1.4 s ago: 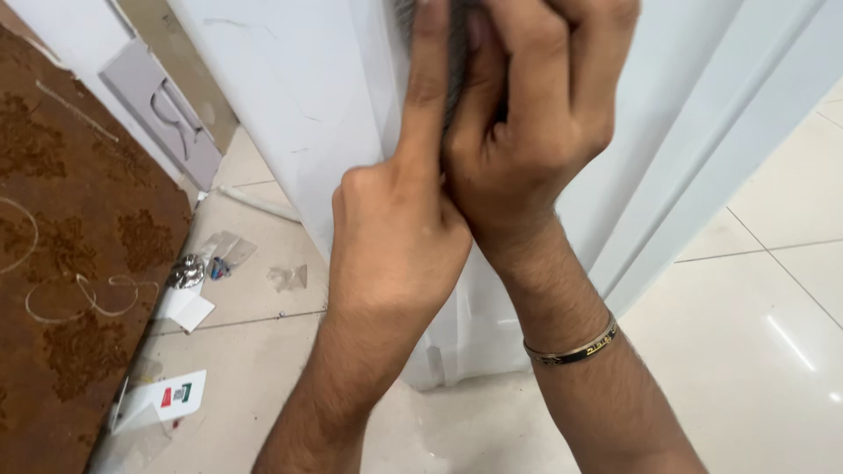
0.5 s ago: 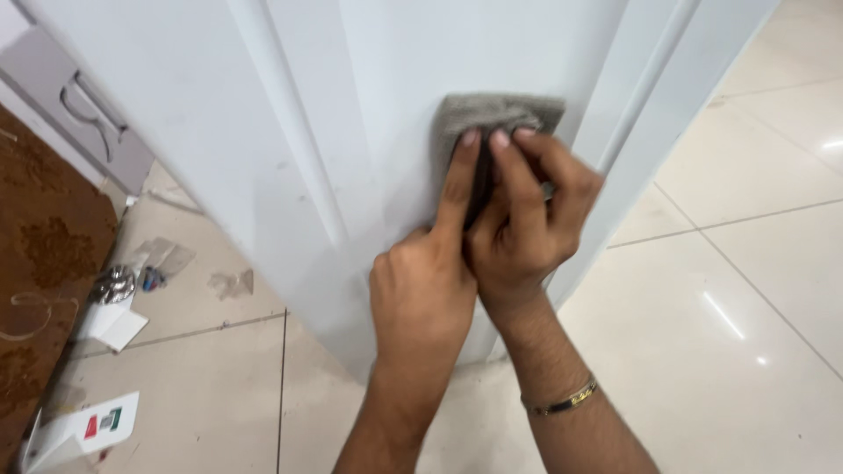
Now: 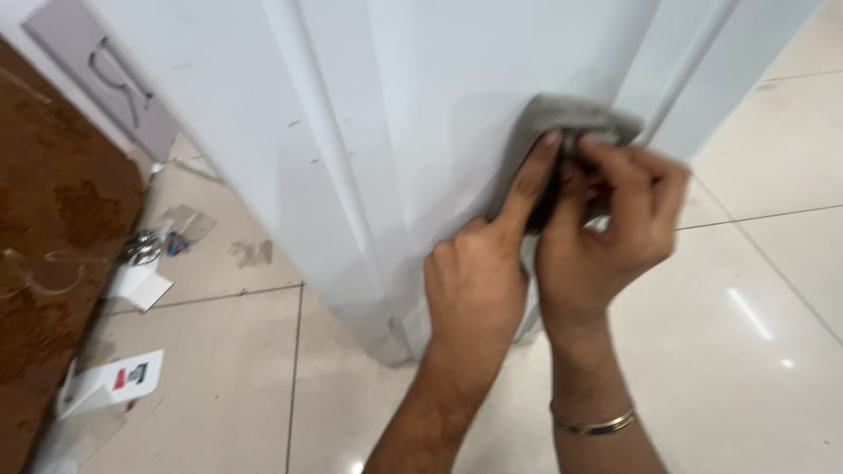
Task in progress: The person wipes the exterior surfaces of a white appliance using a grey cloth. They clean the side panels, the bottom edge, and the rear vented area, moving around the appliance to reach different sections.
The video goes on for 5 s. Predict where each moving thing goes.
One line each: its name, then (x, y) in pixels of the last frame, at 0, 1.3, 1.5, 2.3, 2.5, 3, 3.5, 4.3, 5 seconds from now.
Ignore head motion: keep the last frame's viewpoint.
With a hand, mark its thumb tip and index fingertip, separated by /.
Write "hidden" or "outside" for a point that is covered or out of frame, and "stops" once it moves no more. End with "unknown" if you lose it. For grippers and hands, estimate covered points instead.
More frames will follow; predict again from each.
grey cloth: (564, 138) (503, 179) (568, 164) (537, 186) (605, 150) (507, 165) (494, 183) (609, 137) (405, 130)
left hand: (500, 234)/(535, 154) (522, 235)/(481, 175) (534, 247)/(542, 165) (533, 240)/(521, 179) (575, 228)/(580, 154) (523, 222)/(491, 155) (517, 232)/(477, 174) (575, 210)/(587, 143) (409, 216)/(377, 150)
right hand: (572, 164)/(577, 147) (536, 194)/(534, 182) (581, 179)/(583, 171) (559, 206)/(563, 196) (623, 164)/(631, 166) (526, 191)/(527, 174) (523, 206)/(523, 191) (615, 163)/(624, 142) (405, 167)/(406, 144)

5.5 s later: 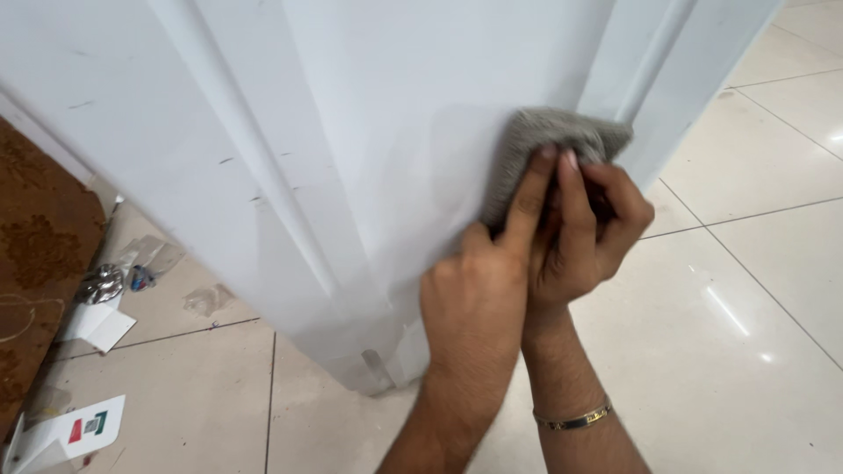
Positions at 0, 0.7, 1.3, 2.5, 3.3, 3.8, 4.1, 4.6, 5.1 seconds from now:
grey cloth: (553, 147) (407, 224) (460, 231) (389, 259) (477, 243) (443, 245) (551, 211) (404, 249) (513, 253)
left hand: (541, 227)/(537, 165) (421, 275)/(396, 226) (439, 291)/(436, 239) (394, 307)/(372, 264) (460, 303)/(460, 252) (439, 291)/(431, 242) (537, 275)/(550, 218) (413, 303)/(391, 259) (499, 305)/(508, 259)
right hand: (536, 181)/(558, 162) (406, 242)/(410, 236) (457, 253)/(459, 254) (395, 276)/(395, 273) (481, 271)/(485, 259) (459, 264)/(454, 253) (559, 244)/(567, 226) (425, 275)/(420, 266) (518, 279)/(525, 269)

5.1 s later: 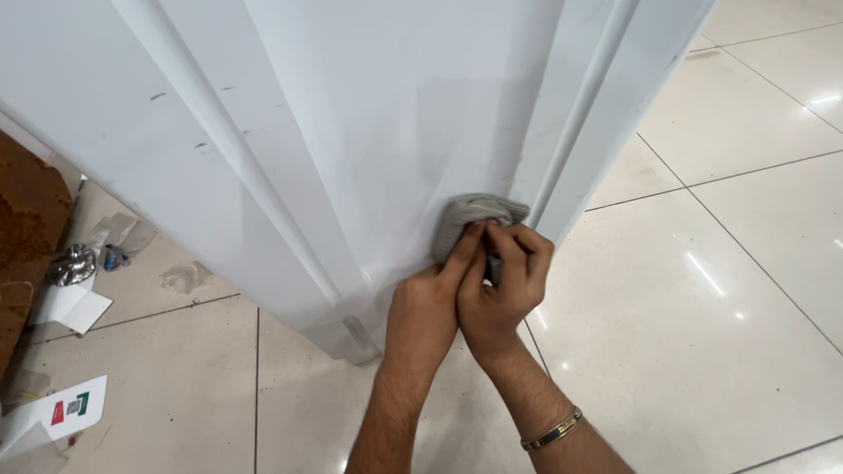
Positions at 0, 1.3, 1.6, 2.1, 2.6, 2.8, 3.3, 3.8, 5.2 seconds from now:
grey cloth: (477, 219) (414, 225) (464, 197) (489, 224) (463, 247) (380, 263) (472, 237) (438, 258) (480, 284)
left hand: (466, 272)/(473, 225) (418, 270)/(401, 234) (455, 248)/(450, 203) (464, 273)/(482, 226) (442, 291)/(450, 255) (375, 298)/(368, 276) (469, 273)/(467, 247) (429, 292)/(430, 265) (486, 322)/(473, 292)
right hand: (481, 244)/(487, 234) (424, 243)/(426, 229) (476, 218)/(483, 214) (495, 239)/(502, 234) (464, 263)/(472, 258) (388, 286)/(393, 275) (471, 265)/(483, 250) (432, 282)/(445, 266) (474, 305)/(483, 295)

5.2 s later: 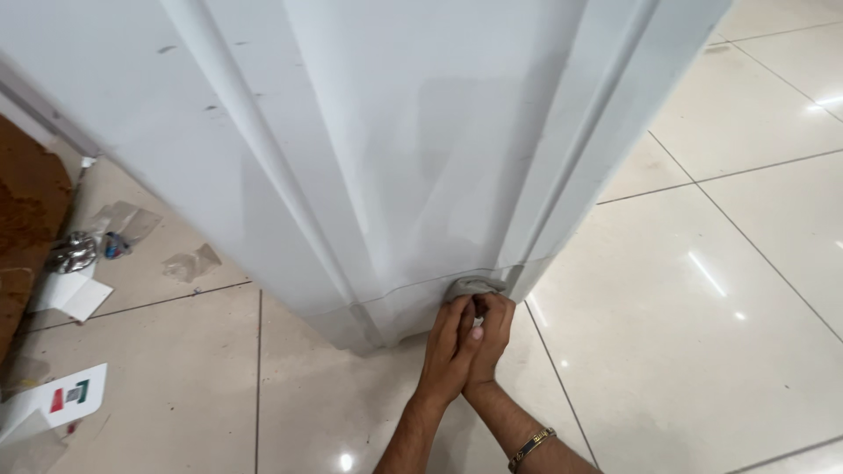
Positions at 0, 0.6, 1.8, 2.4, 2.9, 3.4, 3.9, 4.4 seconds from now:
grey cloth: (474, 287) (430, 300) (391, 311) (479, 321) (428, 335) (382, 342) (383, 347) (375, 349)
left hand: (479, 327)/(467, 295) (444, 340)/(429, 309) (405, 346)/(385, 322) (483, 329)/(488, 329) (420, 342)/(428, 339) (368, 355)/(375, 348) (372, 346)/(380, 354) (368, 345)/(380, 348)
right hand: (467, 308)/(477, 298) (431, 319)/(436, 307) (397, 331)/(398, 319) (487, 329)/(495, 325) (433, 343)/(438, 335) (385, 348)/(390, 341) (382, 346)/(407, 340) (378, 364)/(385, 359)

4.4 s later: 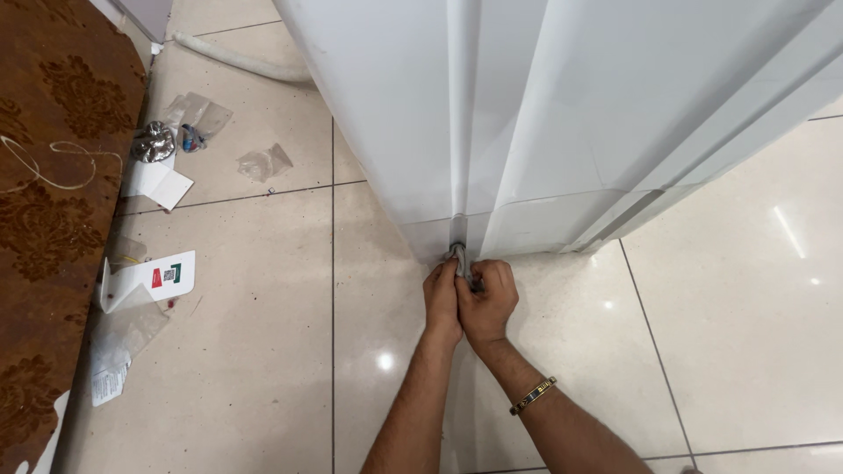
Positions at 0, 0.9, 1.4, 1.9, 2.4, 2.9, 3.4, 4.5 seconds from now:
grey cloth: (461, 263) (461, 254) (461, 248) (460, 246) (459, 267) (455, 278) (439, 276) (414, 277)
left hand: (453, 259)/(464, 264) (459, 269)/(453, 244) (460, 266)/(455, 236) (465, 267)/(454, 238) (460, 274)/(456, 259) (442, 280)/(437, 270) (423, 267)/(432, 274) (401, 246)/(407, 245)
right hand: (464, 278)/(473, 273) (457, 263)/(467, 249) (462, 253)/(467, 235) (454, 257)/(465, 242) (457, 271)/(463, 263) (456, 281)/(456, 281) (457, 271)/(455, 266) (433, 273)/(431, 266)

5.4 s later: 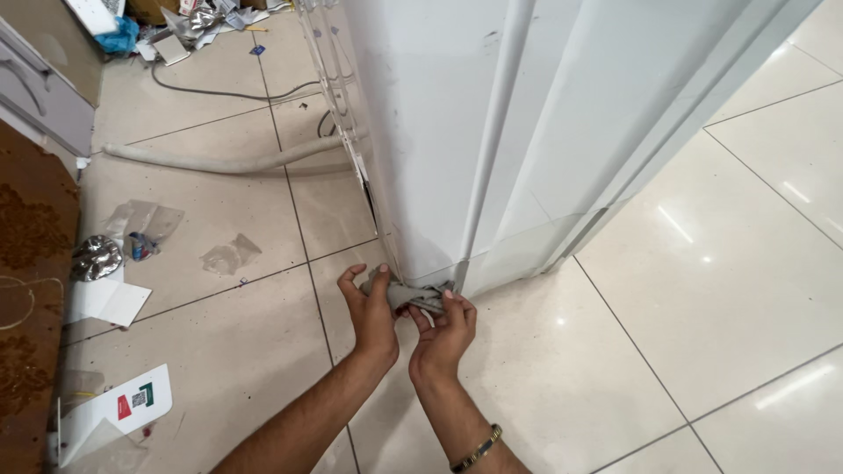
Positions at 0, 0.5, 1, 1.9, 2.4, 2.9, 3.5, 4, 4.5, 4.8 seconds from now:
grey cloth: (412, 294) (410, 285) (424, 282) (432, 276) (433, 294) (433, 304) (435, 311) (440, 317) (434, 320) (431, 318)
left hand: (383, 271)/(367, 268) (387, 274)/(367, 262) (405, 298)/(385, 271) (418, 290)/(390, 269) (425, 305)/(393, 289) (424, 312)/(406, 298) (428, 320)/(409, 302) (428, 327)/(414, 309) (423, 326)/(412, 313) (418, 322)/(408, 309)
right hand: (450, 294)/(452, 295) (449, 288)/(455, 293) (430, 300)/(455, 280) (442, 290)/(473, 269) (452, 296)/(473, 280) (446, 308)/(468, 292) (448, 318)/(469, 300) (448, 327)/(463, 313) (442, 331)/(455, 319) (439, 330)/(453, 315)

